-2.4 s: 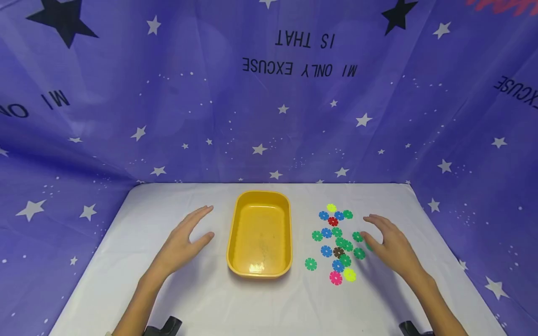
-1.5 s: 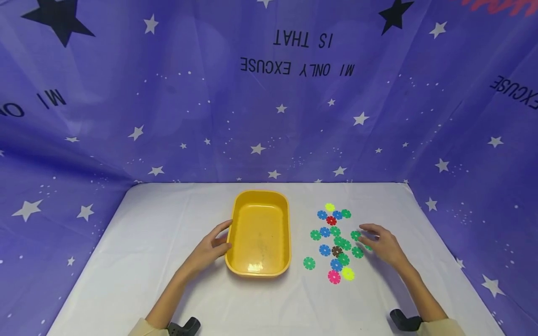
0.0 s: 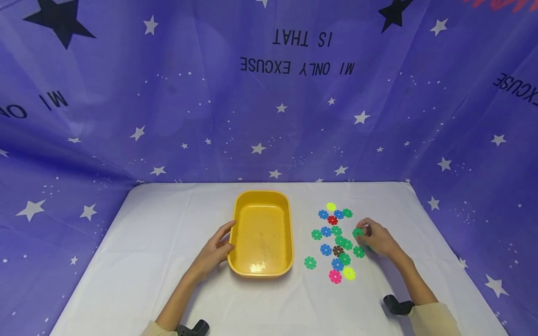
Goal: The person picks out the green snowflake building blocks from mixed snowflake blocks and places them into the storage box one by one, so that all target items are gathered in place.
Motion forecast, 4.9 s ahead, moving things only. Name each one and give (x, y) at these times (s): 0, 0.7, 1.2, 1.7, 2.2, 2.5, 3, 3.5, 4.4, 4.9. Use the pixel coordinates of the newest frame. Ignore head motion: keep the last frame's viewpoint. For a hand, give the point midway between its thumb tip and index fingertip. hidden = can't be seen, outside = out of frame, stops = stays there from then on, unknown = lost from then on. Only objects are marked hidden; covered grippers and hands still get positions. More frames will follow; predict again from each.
green snowflake block: (358, 232) (299, 228) (255, 241) (246, 258) (243, 262) stops
right hand: (357, 234) (301, 225) (254, 239) (245, 256) (242, 260) (243, 259) (243, 256) (278, 236) (308, 261) (309, 264)

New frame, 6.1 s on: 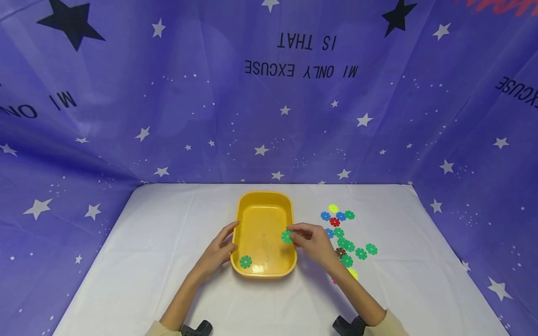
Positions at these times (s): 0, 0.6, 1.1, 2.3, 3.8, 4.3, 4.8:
green snowflake block: (288, 237) (252, 239) (249, 244) stops
right hand: (287, 235) (253, 236) (250, 242) (247, 245) (370, 241) (372, 249) (371, 250)

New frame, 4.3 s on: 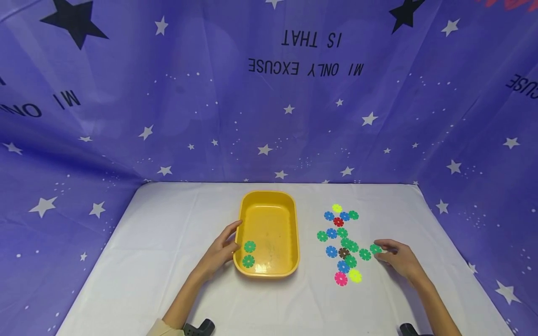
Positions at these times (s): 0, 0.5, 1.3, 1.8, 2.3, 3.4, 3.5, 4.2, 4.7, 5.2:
green snowflake block: (376, 249) (377, 248) (344, 229) (296, 224) (261, 227) (253, 234) stops
right hand: (376, 250) (375, 251) (345, 228) (295, 222) (260, 225) (252, 233) (251, 234) (251, 234) (263, 221) (331, 219)

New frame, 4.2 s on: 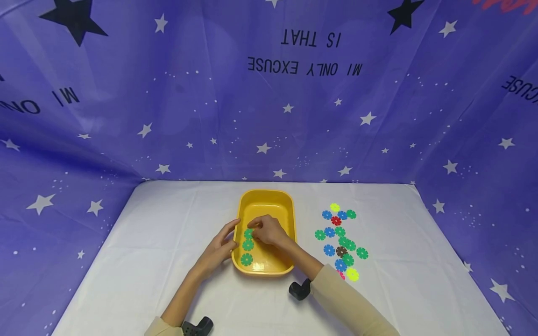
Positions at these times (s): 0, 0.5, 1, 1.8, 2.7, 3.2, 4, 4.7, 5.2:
green snowflake block: (362, 253) (362, 253) (362, 253) (362, 253) (362, 252) (363, 251) (325, 228) (266, 219) (254, 221)
right hand: (249, 232) (262, 219) (329, 217) (362, 251) (362, 254) (363, 255) (325, 227) (266, 216) (254, 219)

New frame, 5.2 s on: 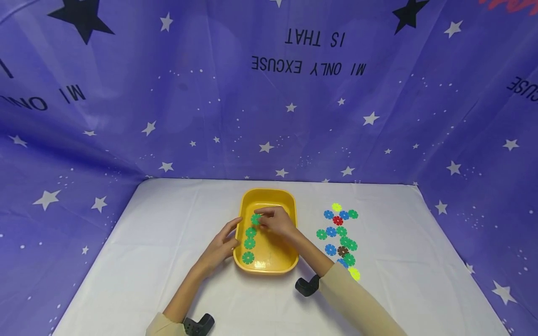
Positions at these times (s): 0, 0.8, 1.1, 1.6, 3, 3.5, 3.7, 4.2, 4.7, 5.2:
green snowflake block: (352, 215) (352, 215) (352, 215) (352, 215) (352, 215) (354, 215) (355, 214) (350, 208) (304, 202) (270, 206)
right hand: (256, 217) (253, 219) (253, 219) (252, 218) (355, 212) (353, 214) (355, 215) (352, 207) (305, 199) (270, 203)

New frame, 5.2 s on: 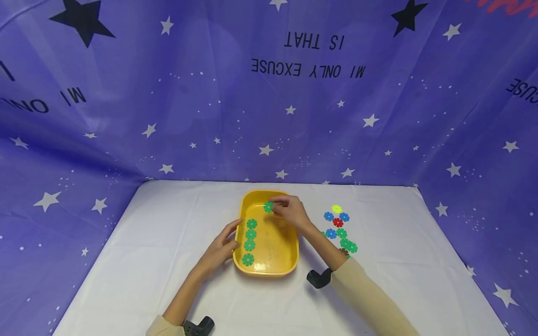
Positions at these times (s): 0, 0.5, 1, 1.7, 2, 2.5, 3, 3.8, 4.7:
green snowflake block: (269, 207) (258, 209) (256, 212) stops
right hand: (269, 205) (259, 207) (257, 210) (255, 211) (254, 212) (256, 211) (281, 208) (353, 247) (361, 244)

